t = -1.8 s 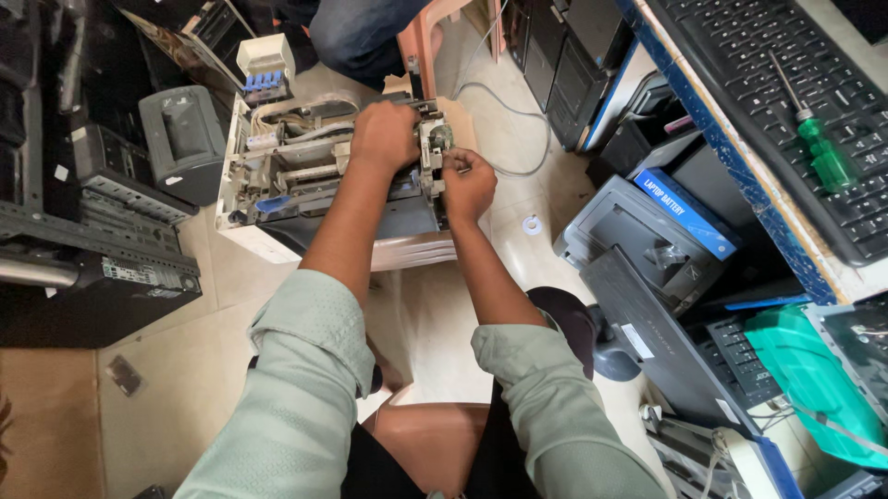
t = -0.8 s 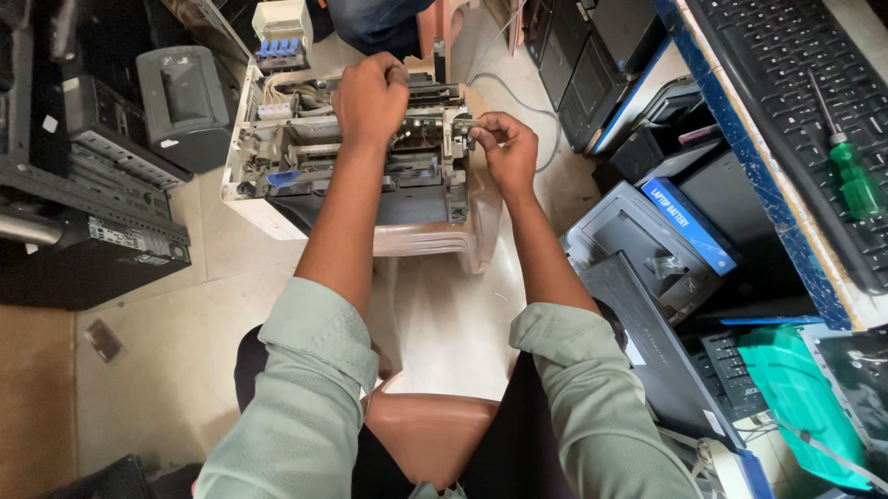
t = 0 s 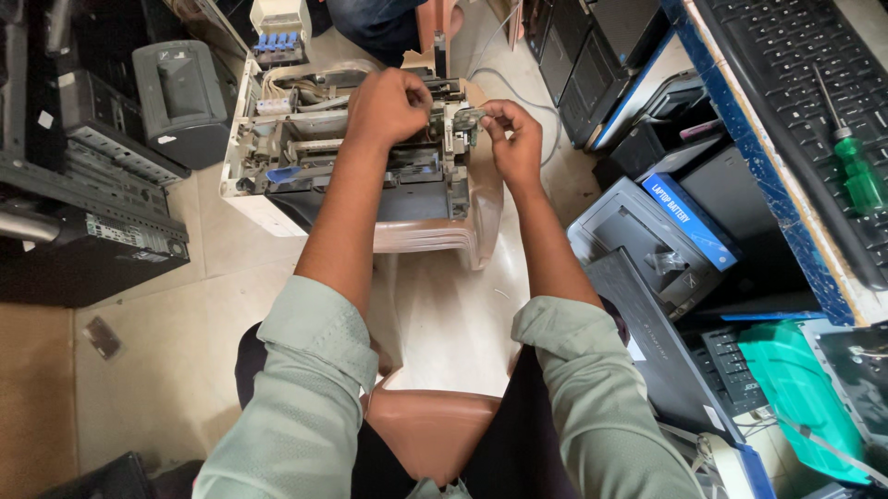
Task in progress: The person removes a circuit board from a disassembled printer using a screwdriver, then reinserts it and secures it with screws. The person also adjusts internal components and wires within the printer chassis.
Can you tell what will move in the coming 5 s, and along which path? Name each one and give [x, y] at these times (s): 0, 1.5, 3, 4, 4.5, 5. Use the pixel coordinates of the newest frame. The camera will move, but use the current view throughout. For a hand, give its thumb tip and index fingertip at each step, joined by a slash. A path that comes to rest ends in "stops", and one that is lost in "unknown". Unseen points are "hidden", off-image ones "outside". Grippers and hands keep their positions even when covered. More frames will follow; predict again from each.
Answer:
green circuit board: [447, 121] [553, 103] [455, 306] outside outside outside
left hand: [420, 109]/[427, 104] [432, 85]/[423, 84] [420, 287]/[459, 285] [698, 467]/outside [694, 478]/outside outside
right hand: [484, 120]/[484, 112] [593, 125]/[589, 123] [479, 296]/[480, 272] outside outside outside

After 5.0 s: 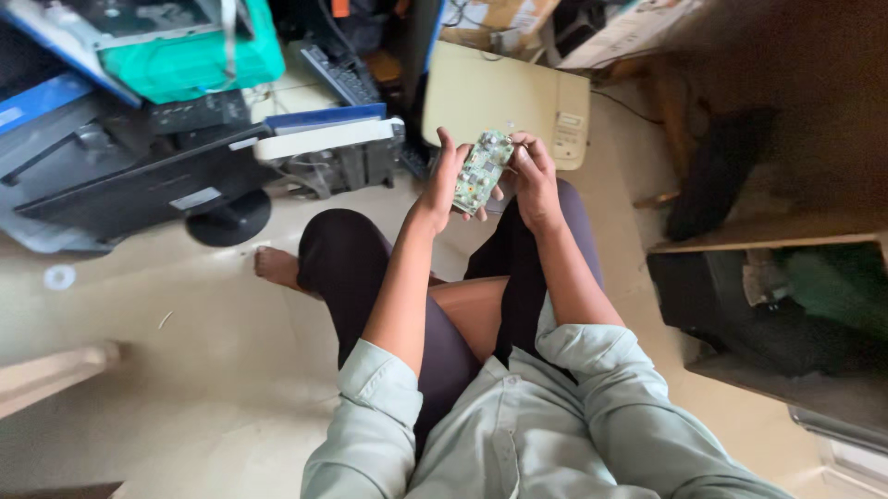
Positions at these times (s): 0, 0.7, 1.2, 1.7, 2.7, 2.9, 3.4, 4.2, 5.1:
green circuit board: [481, 172] [842, 82] [860, 132] outside [869, 216] [738, 194] [824, 224] outside outside
left hand: [434, 129]/[493, 148] [732, 38]/[861, 22] [830, 110]/[874, 110] outside [874, 193]/[865, 219] [745, 171]/[735, 194] [862, 181]/[834, 183] outside outside
right hand: [527, 144]/[514, 132] [568, 151]/[540, 141] [740, 145]/[808, 128] [654, 153]/[618, 151] [820, 234]/[790, 208] [786, 185]/[758, 172] [831, 233]/[832, 233] outside outside

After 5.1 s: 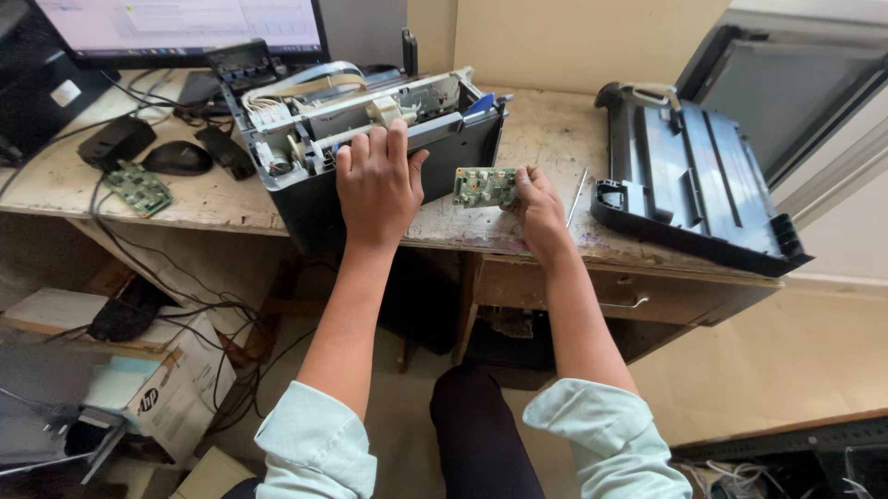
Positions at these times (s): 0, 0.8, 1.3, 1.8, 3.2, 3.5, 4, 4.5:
green circuit board: [487, 187] [493, 196] [554, 191] [528, 184] [482, 166] [481, 166] [484, 173] [461, 167]
open black printer chassis: [368, 146] [366, 141] [363, 145] [351, 162] stops
left hand: [426, 151]/[398, 127] [418, 145]/[397, 127] [396, 168]/[369, 157] [364, 205]/[332, 192] [407, 160]/[391, 134] [402, 174]/[396, 153] [388, 162]/[394, 152] [391, 159]/[393, 149]
right hand: [522, 172]/[507, 176] [528, 176]/[516, 177] [585, 185]/[570, 179] [565, 186]/[562, 184] [516, 166]/[515, 162] [521, 163]/[518, 162] [523, 169]/[519, 168] [506, 167]/[507, 163]

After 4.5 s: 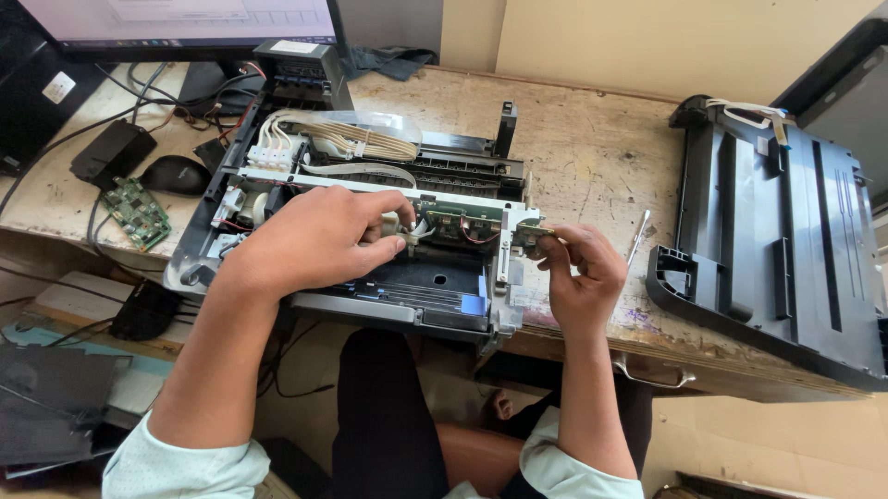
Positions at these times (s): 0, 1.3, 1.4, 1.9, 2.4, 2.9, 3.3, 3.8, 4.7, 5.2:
left hand: [400, 243]/[405, 219] [424, 263]/[409, 224] [423, 262]/[408, 227] [422, 260]/[410, 230] [422, 261]/[410, 229] [424, 262]/[409, 226] [428, 261]/[417, 220] [412, 249]/[415, 221] [418, 257]/[411, 224] [421, 262]/[412, 223]
right hand: [545, 235]/[547, 231] [540, 231]/[548, 227] [539, 231]/[546, 227] [542, 230]/[548, 223] [537, 228]/[544, 220] [542, 226]/[551, 219] [538, 222]/[550, 217] [540, 222]/[549, 221] [538, 224]/[549, 223] [548, 231]/[560, 245]

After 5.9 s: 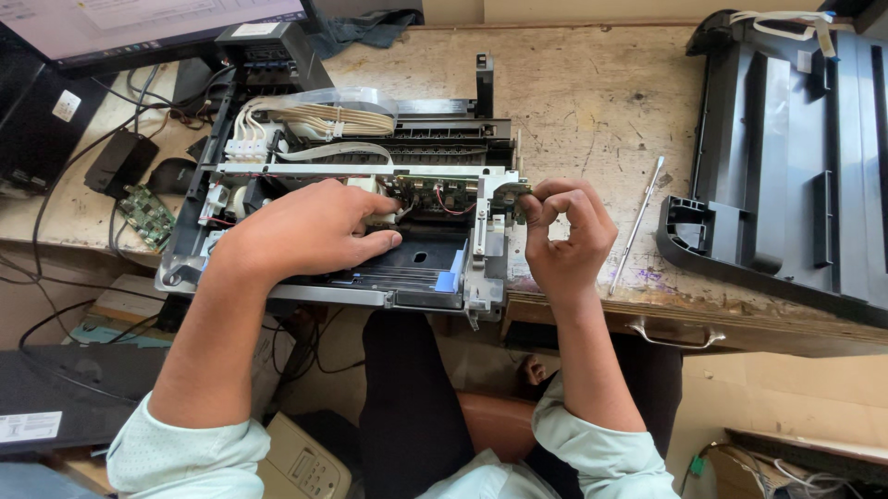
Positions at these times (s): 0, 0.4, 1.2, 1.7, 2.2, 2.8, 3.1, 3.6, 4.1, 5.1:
left hand: [395, 241]/[390, 208] [397, 241]/[390, 207] [391, 239]/[392, 211] [391, 243]/[391, 210] [393, 243]/[390, 204] [386, 212]/[396, 174] [392, 216]/[407, 182] [401, 229]/[423, 195] [396, 220]/[417, 165] [381, 203]/[396, 175]
right hand: [528, 193]/[548, 214] [525, 194]/[538, 198] [523, 192]/[543, 190] [522, 191]/[536, 187] [528, 193]/[537, 185] [540, 192]/[542, 184] [530, 194]/[533, 187] [530, 186]/[533, 181] [524, 190]/[531, 195] [524, 193]/[535, 184]

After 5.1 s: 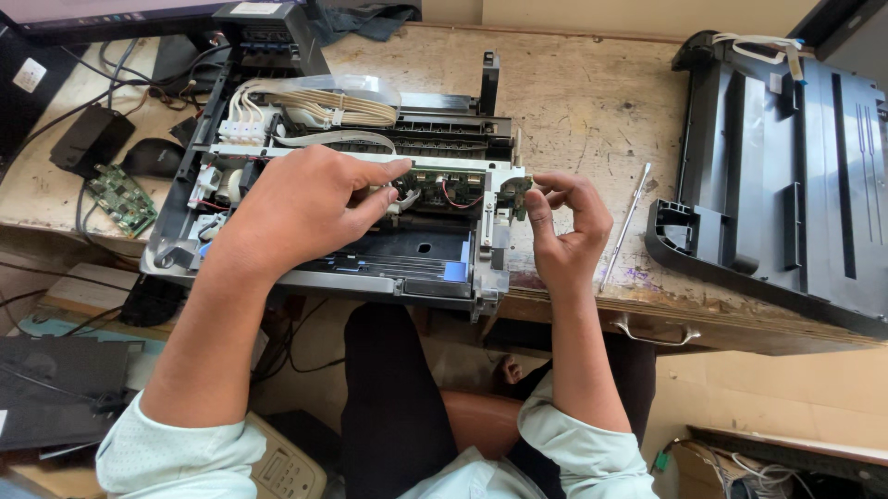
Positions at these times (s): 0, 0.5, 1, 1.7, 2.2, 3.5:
left hand: [391, 192]/[406, 165] [398, 199]/[416, 164] [402, 213]/[417, 171] [328, 227]/[333, 191] [167, 337]/[181, 327] [209, 386]/[220, 356]
right hand: [528, 189]/[538, 181] [528, 186]/[534, 190] [562, 193]/[563, 192] [551, 246]/[561, 235] [389, 370]/[397, 358] [189, 408]/[197, 398]

